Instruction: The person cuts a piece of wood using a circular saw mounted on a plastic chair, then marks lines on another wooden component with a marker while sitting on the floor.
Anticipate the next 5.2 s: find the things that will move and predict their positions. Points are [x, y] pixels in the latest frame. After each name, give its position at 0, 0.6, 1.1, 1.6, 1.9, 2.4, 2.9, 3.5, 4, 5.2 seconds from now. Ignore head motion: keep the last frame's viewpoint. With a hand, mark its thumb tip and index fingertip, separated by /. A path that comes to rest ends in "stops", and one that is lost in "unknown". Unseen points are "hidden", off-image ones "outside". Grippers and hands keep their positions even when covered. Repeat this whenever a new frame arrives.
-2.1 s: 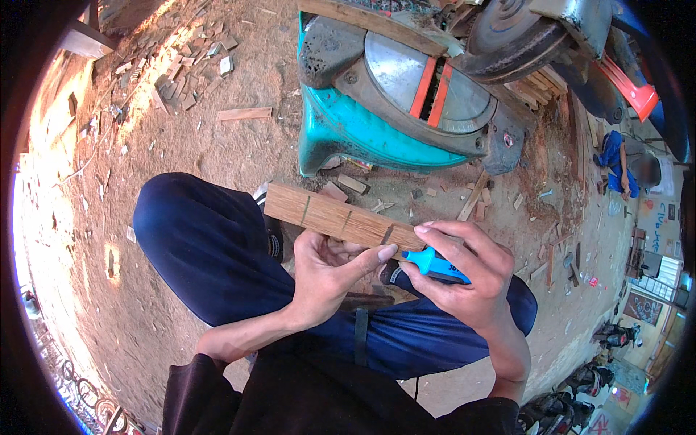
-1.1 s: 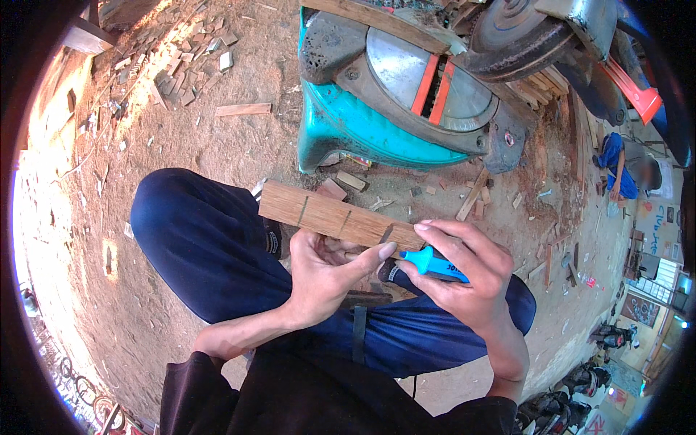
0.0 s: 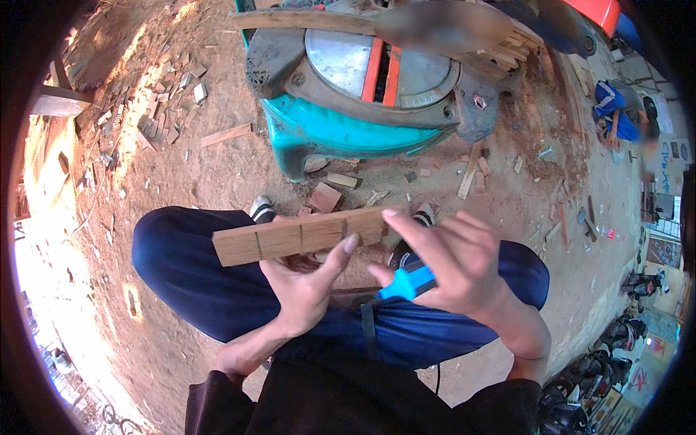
long wooden strip with marked lines: [304, 235] [318, 249] [323, 245] [323, 246] [326, 246] [325, 245] [327, 245] [318, 225] [304, 246] [313, 217]
small wooden block: [362, 226] [341, 247] [346, 244] [346, 245] [347, 245] [345, 243] [346, 245] [353, 226] [359, 226] [337, 211]
blue highlighter marker: [411, 283] [393, 292] [398, 291] [397, 291] [398, 291] [396, 289] [400, 289] [498, 205] [504, 191] [428, 200]
left hand: [350, 240]/[323, 220] [364, 262]/[334, 234] [368, 258]/[336, 229] [371, 257]/[342, 232] [372, 258]/[345, 233] [372, 256]/[345, 233] [371, 257]/[345, 235] [337, 230]/[322, 214] [349, 245]/[313, 235] [317, 211]/[323, 200]
right hand: [387, 257]/[391, 211] [385, 260]/[379, 220] [392, 262]/[380, 218] [400, 260]/[381, 223] [403, 264]/[383, 223] [399, 267]/[383, 224] [395, 273]/[383, 226] [466, 226]/[465, 167] [492, 197]/[480, 173] [428, 221]/[421, 190]

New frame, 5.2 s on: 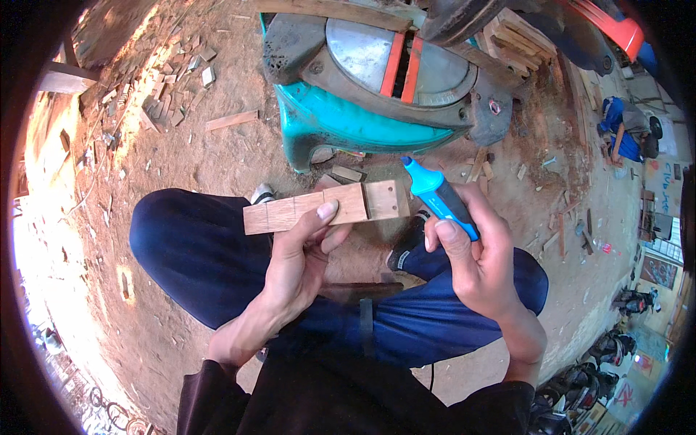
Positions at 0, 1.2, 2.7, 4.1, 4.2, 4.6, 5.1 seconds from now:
long wooden strip with marked lines: [320, 209] [325, 247] [310, 219] [299, 198] [300, 196] [305, 205] [325, 222]
small wooden block: [345, 203] [383, 246] [347, 216] [317, 195] [317, 194] [317, 188] [360, 221]
blue highlighter marker: [440, 199] [399, 289] [422, 226] [378, 296] [376, 294] [428, 274] [430, 264]
left hand: [325, 202]/[331, 192] [373, 257]/[342, 233] [329, 226]/[300, 206] [293, 195]/[284, 183] [292, 195]/[287, 182] [289, 195]/[299, 181] [342, 221]/[323, 207]
right hand: [440, 220]/[434, 188] [413, 257]/[393, 216] [415, 234]/[417, 208] [404, 305]/[399, 284] [408, 303]/[400, 281] [413, 266]/[420, 239] [409, 253]/[414, 199]

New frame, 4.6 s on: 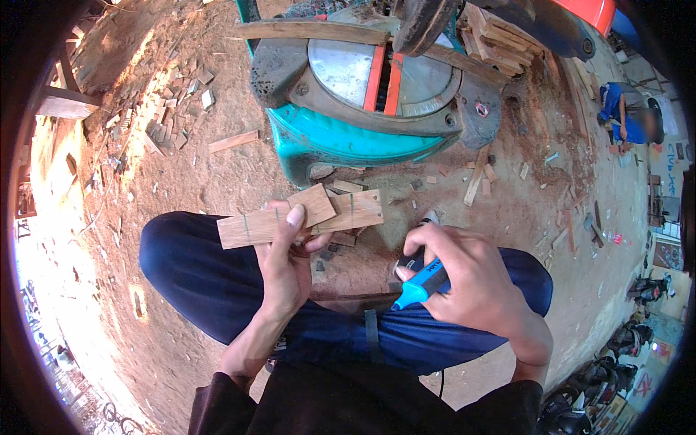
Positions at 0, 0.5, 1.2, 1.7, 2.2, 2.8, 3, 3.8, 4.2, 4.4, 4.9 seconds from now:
long wooden strip with marked lines: [301, 222] [321, 237] [327, 252] [327, 250] [326, 251] [317, 239] [309, 237] [320, 265] [323, 264] [324, 264] [305, 235]
small wooden block: [312, 204] [354, 234] [378, 255] [380, 256] [380, 255] [353, 240] [345, 237] [376, 257] [378, 260] [379, 259] [337, 235]
blue highlighter marker: [422, 283] [423, 272] [410, 303] [413, 304] [414, 301] [434, 237] [416, 240] [383, 283] [386, 287] [386, 286] [423, 236]
left hand: [286, 213]/[295, 199] [336, 235]/[318, 223] [369, 262]/[342, 241] [371, 267]/[344, 239] [367, 265]/[342, 239] [339, 249]/[312, 227] [334, 246]/[306, 225] [364, 277]/[331, 250] [369, 279]/[337, 249] [370, 279]/[338, 250] [324, 241]/[303, 224]
right hand: [408, 275]/[412, 249] [403, 262]/[403, 210] [395, 277]/[387, 233] [396, 280]/[391, 233] [392, 283]/[389, 231] [421, 254]/[434, 207] [417, 254]/[423, 227] [380, 289]/[374, 233] [381, 291]/[375, 235] [382, 291]/[376, 234] [421, 246]/[425, 199]

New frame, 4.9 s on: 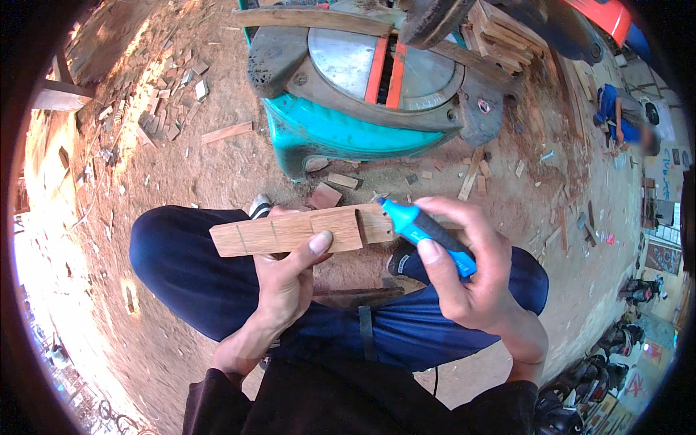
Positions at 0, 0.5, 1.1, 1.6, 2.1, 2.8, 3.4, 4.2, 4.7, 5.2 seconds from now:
long wooden strip with marked lines: [302, 231] [306, 232] [314, 251] [315, 253] [304, 232] [308, 225] [303, 205] [306, 221] [308, 222] [302, 218]
small wooden block: [336, 231] [338, 234] [367, 240] [371, 247] [341, 230] [349, 221] [331, 193] [347, 216] [350, 218] [338, 210]
blue highlighter marker: [427, 235] [416, 244] [386, 262] [388, 269] [427, 235] [428, 220] [447, 179] [409, 240] [405, 242] [387, 243]
left hand: [322, 237]/[300, 219] [321, 238]/[297, 216] [354, 260]/[328, 237] [357, 263]/[328, 240] [323, 234]/[300, 217] [335, 229]/[311, 214] [316, 195]/[311, 193] [334, 225]/[300, 208] [338, 228]/[303, 210] [325, 221]/[292, 206]
right hand: [425, 244]/[431, 196] [411, 254]/[404, 218] [381, 276]/[377, 222] [381, 282]/[380, 221] [420, 240]/[419, 206] [415, 231]/[425, 187] [430, 191]/[433, 167] [400, 249]/[409, 210] [397, 252]/[407, 220] [388, 259]/[394, 233]

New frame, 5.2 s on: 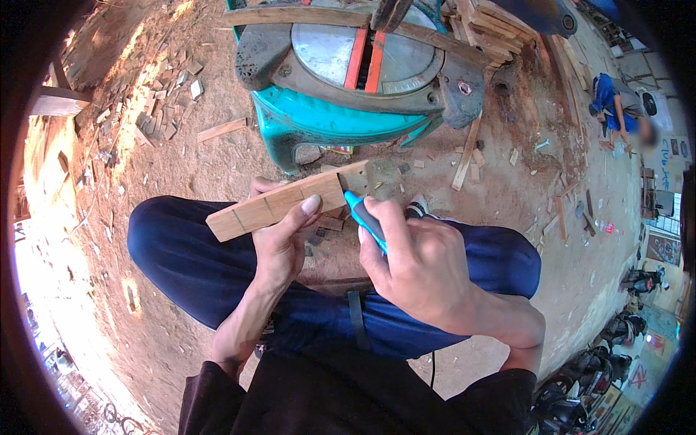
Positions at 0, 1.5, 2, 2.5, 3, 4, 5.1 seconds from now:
long wooden strip with marked lines: [288, 201] [291, 202] [300, 209] [289, 200] [313, 211] [313, 202] [346, 156]
small wooden block: [323, 192] [323, 197] [335, 205] [314, 195] [356, 213] [472, 107] [485, 75]
blue highlighter marker: [369, 221] [406, 236] [400, 221] [382, 277] [389, 263] [490, 120] [438, 162]
left hand: [310, 202]/[280, 191] [305, 205]/[276, 190] [316, 212]/[286, 194] [299, 203]/[270, 189] [340, 219]/[322, 190] [323, 193]/[328, 189] [302, 207]/[247, 140]
right hand: [370, 237]/[375, 211] [393, 246]/[393, 224] [394, 224]/[397, 195] [398, 288]/[400, 271] [391, 252]/[389, 203] [476, 132]/[485, 113] [415, 189]/[417, 148]

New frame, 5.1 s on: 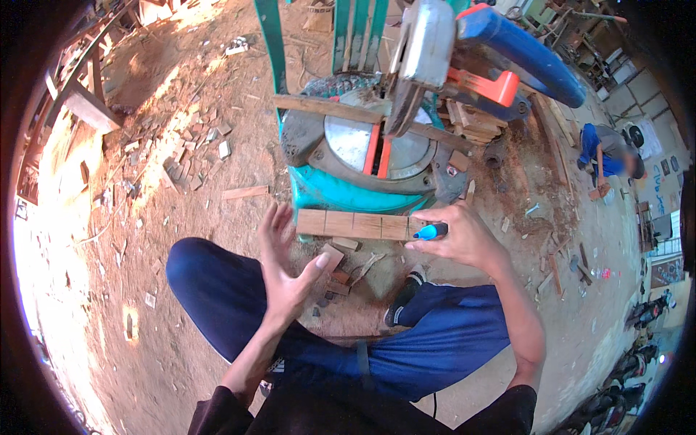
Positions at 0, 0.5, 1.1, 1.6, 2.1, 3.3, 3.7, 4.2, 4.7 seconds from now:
long wooden strip with marked lines: [360, 225] [373, 202] [352, 146] [353, 142] [353, 130] [356, 135] stops
blue highlighter marker: [432, 232] [453, 213] [471, 175] [498, 168] [431, 255] stops
circular saw head with blue handle: [420, 60] [420, 60] [420, 60] [420, 60] [420, 60] [420, 60] [427, 60] [434, 74] [429, 76]
left hand: [328, 259]/[288, 205] [319, 220]/[327, 172] [309, 155]/[314, 131] [310, 148]/[310, 128] [309, 131]/[306, 114] [315, 142]/[309, 109] [317, 143]/[307, 113] [323, 148]/[321, 111] [324, 149]/[323, 114]
right hand: [412, 250]/[413, 220] [423, 226]/[426, 196] [454, 188]/[471, 170] [486, 173]/[491, 171] [428, 259]/[432, 252] [555, 144]/[588, 117] [501, 88]/[525, 52] [522, 125]/[520, 76] [517, 124]/[521, 79]

